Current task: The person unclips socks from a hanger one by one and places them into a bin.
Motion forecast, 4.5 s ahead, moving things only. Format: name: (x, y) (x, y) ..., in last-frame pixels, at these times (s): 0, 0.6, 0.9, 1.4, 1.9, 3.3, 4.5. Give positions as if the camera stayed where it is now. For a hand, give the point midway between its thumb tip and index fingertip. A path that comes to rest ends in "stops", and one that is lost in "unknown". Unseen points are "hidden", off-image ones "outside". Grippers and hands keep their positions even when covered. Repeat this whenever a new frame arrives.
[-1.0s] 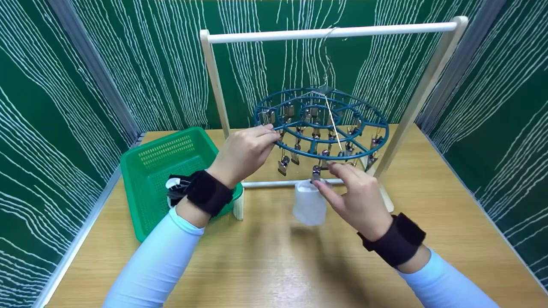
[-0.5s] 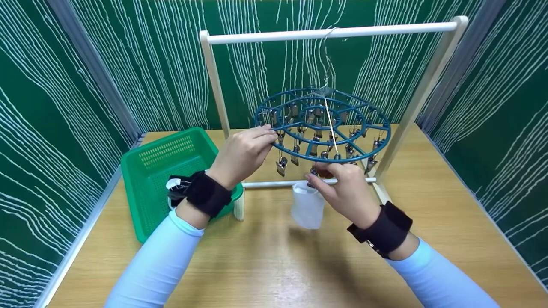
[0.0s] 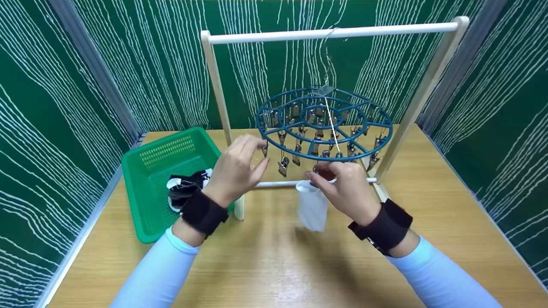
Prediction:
white sock: (313, 206) (313, 206) (313, 206) (311, 203) (303, 202) (222, 171) (205, 176)
left hand: (279, 152) (299, 195) (312, 200) (325, 197) (315, 196) (229, 158) (206, 168)

